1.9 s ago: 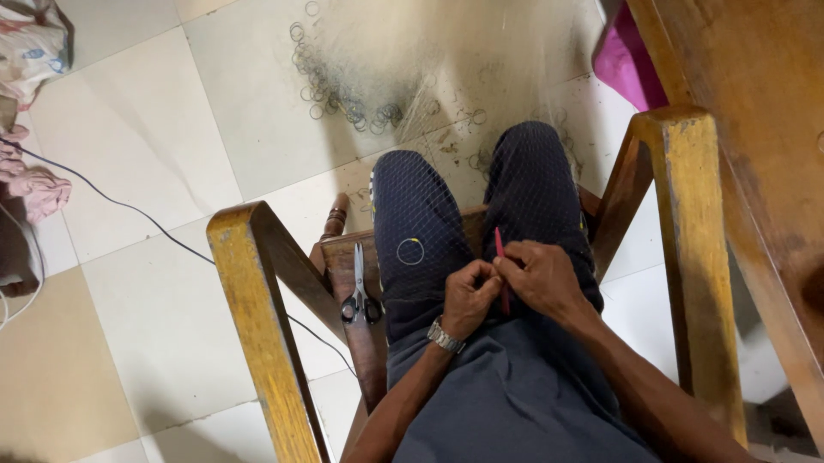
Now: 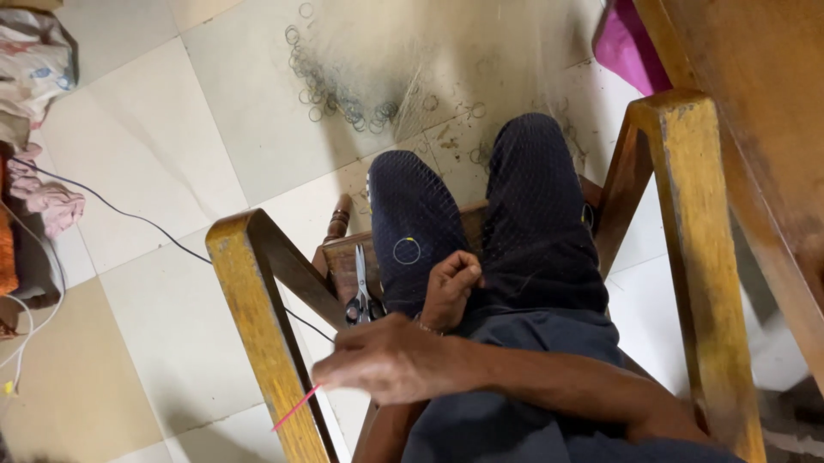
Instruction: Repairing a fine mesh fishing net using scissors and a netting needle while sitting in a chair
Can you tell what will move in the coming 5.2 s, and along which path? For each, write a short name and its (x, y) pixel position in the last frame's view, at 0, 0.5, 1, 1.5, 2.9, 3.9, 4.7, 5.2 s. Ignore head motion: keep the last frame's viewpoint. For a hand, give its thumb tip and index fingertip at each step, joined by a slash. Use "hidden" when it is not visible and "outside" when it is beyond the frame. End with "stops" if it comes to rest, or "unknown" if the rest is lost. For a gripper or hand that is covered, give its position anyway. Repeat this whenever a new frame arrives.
pink netting needle: (304, 401) (249, 328) (244, 335) (252, 329) (511, 271) (486, 244) (494, 319) (553, 157)
fine mesh fishing net: (463, 149) (461, 150) (463, 150) (468, 150) (472, 150) (475, 147) (487, 148) (473, 141)
left hand: (479, 267)/(477, 272) (477, 279)/(475, 276) (474, 282)/(470, 275) (479, 278)/(481, 280) (477, 262)/(478, 266) (492, 260)/(492, 260) (498, 296)/(502, 298) (481, 261)/(477, 248)
right hand: (339, 369)/(323, 377) (265, 335)/(255, 328) (261, 339)/(259, 331) (278, 328)/(273, 323) (523, 281)/(515, 275) (497, 246)/(489, 240) (495, 348)/(469, 349) (544, 184)/(530, 174)

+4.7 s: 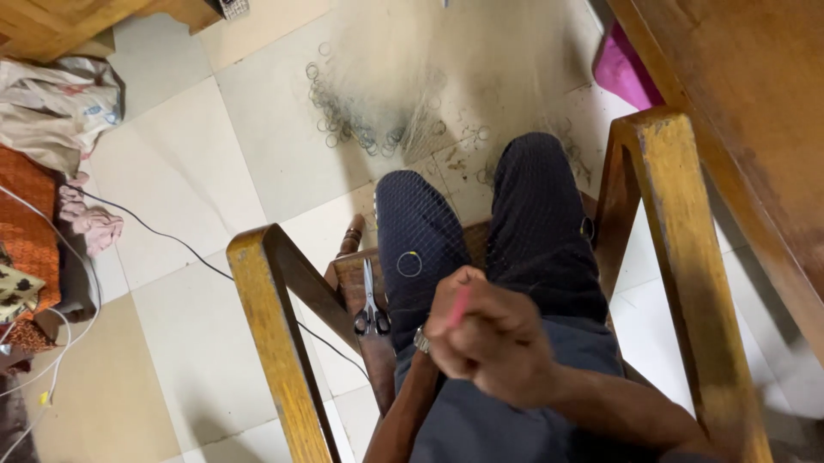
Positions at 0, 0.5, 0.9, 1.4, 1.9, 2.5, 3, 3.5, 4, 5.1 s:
pink netting needle: (460, 306) (530, 171) (512, 195) (519, 194) (526, 191) (529, 190) (529, 190) (528, 188) (547, 225) (558, 255)
black-handled scissors: (369, 302) (369, 302) (369, 302) (369, 302) (369, 302) (369, 302) (369, 302) (369, 302) (369, 302) (343, 300)
fine mesh fishing net: (471, 165) (465, 160) (466, 159) (467, 162) (465, 162) (460, 161) (452, 163) stops
left hand: (489, 302)/(493, 304) (476, 272)/(473, 259) (472, 266)/(471, 256) (477, 268)/(473, 257) (482, 267)/(475, 259) (479, 269)/(468, 262) (475, 269)/(466, 262) (473, 265)/(466, 258) (391, 281)/(385, 278) (357, 313)/(345, 313)
right hand: (459, 331)/(438, 332) (521, 195)/(509, 186) (520, 196)/(517, 191) (527, 197)/(523, 191) (532, 192)/(528, 187) (533, 192)/(529, 188) (531, 194)/(527, 190) (530, 193)/(526, 190) (548, 239)/(545, 231) (545, 266)/(539, 252)

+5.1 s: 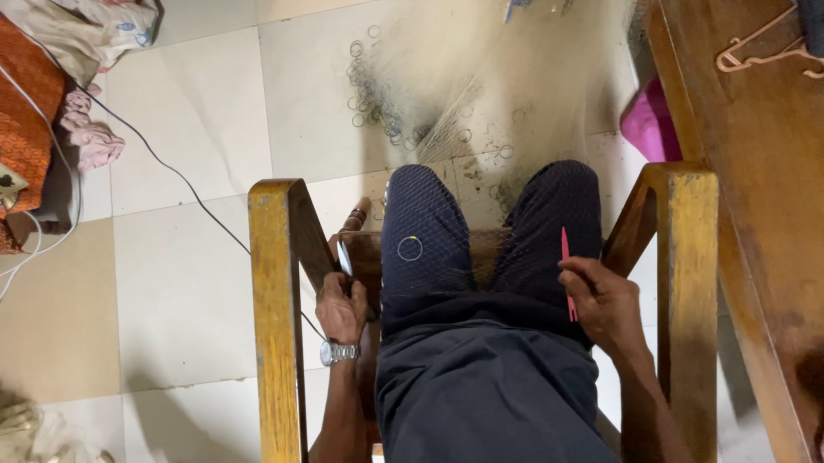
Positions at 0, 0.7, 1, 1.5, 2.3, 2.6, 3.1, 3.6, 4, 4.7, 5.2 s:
black-handled scissors: (346, 268) (484, 286) (568, 286) (566, 292) (524, 308) (517, 305) (540, 302) (527, 309) (518, 303) (516, 295) (537, 293)
left hand: (357, 283)/(346, 280) (495, 287)/(495, 282) (485, 254)/(489, 256) (498, 262)/(500, 267) (498, 260)/(500, 265) (500, 267)/(501, 265) (496, 262)/(499, 263) (495, 257)/(498, 257) (494, 256)/(498, 257) (495, 260)/(498, 259) (480, 245)/(483, 247)
right hand: (560, 276)/(557, 262) (505, 326)/(497, 288) (563, 322)/(542, 289) (572, 322)/(546, 302) (535, 326)/(522, 331) (516, 327)/(512, 322) (543, 330)/(534, 324) (534, 327)/(514, 327) (521, 317)/(507, 321) (505, 310)/(509, 314) (530, 313)/(523, 310)

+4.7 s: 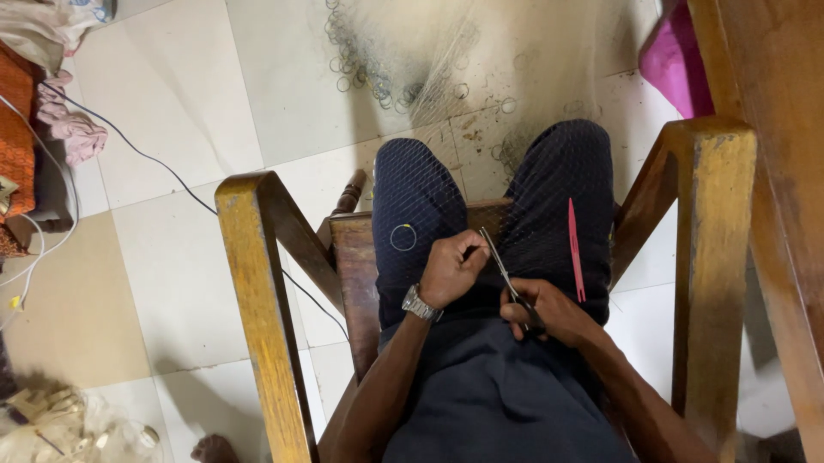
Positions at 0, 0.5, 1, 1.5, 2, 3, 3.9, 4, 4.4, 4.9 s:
black-handled scissors: (510, 286) (532, 282) (548, 288) (555, 273) (512, 279) (473, 288) (523, 287) (519, 287) (509, 281) (503, 278)
left hand: (484, 251)/(488, 250) (467, 235)/(472, 237) (466, 253)/(469, 244) (477, 249)/(480, 246) (471, 256)/(476, 250) (467, 258)/(471, 247) (479, 252)/(482, 248) stops
right hand: (495, 311)/(501, 312) (522, 312)/(516, 306) (540, 330)/(532, 318) (532, 318)/(529, 293) (500, 317)/(492, 270) (473, 330)/(470, 275) (511, 326)/(533, 300) (508, 326)/(530, 301) (517, 314)/(516, 288) (492, 317)/(520, 297)

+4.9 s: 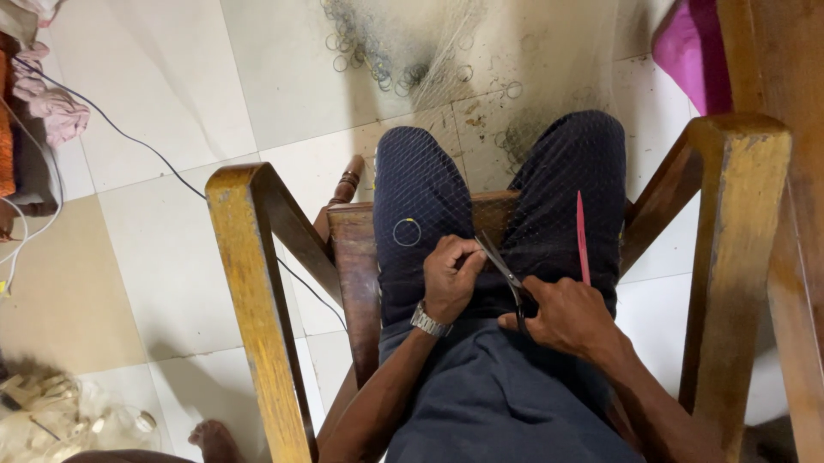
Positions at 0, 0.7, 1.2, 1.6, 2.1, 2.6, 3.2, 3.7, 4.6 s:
black-handled scissors: (511, 279) (538, 281) (546, 281) (585, 264) (565, 268) (497, 289) (508, 294) stops
left hand: (484, 251)/(485, 250) (482, 253)/(482, 255) (480, 259)/(481, 259) (478, 314)/(479, 309) (474, 322)/(479, 322) (476, 323)/(480, 323) (459, 258)/(461, 257) (462, 244)/(462, 248) (461, 245)/(458, 248)
right hand: (500, 320)/(529, 299) (517, 325)/(536, 300) (527, 321)/(546, 301) (555, 304)/(566, 283) (541, 310)/(549, 288) (485, 336)/(481, 278) (486, 340)/(490, 280) stops

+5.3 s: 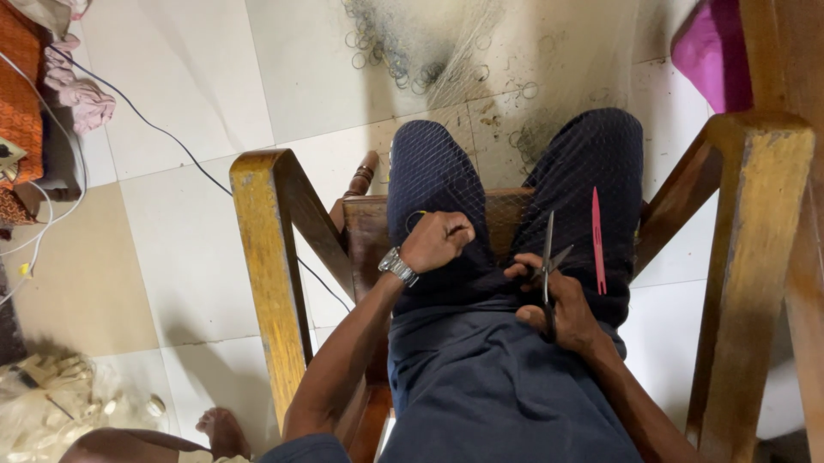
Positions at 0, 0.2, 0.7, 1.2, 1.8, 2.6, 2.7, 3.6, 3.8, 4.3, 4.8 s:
black-handled scissors: (546, 270) (545, 272) (552, 264) (534, 268) (506, 289) (497, 279) (517, 278) (519, 239) (498, 233) (523, 232) (512, 247)
fine mesh fishing net: (503, 130) (503, 129) (506, 129) (500, 128) (497, 128) (495, 129) (494, 127) (486, 132) (486, 132) (493, 130) (495, 129)
left hand: (472, 232)/(472, 237) (474, 236)/(473, 239) (473, 235)/(472, 239) (468, 228)/(469, 229) (465, 228)/(464, 229) (462, 232)/(465, 232) (458, 236)/(461, 227) (447, 283)/(437, 283) (446, 280)/(438, 279) (466, 248)/(468, 244) (461, 225)/(466, 224)
right hand: (513, 311)/(517, 255) (511, 312)/(516, 256) (517, 306)/(519, 251) (534, 307)/(553, 286) (506, 313)/(493, 323) (489, 300)/(484, 304) (508, 303)/(497, 301) (507, 287)/(512, 251) (482, 270)/(488, 233) (495, 275)/(503, 243) (496, 292)/(501, 259)

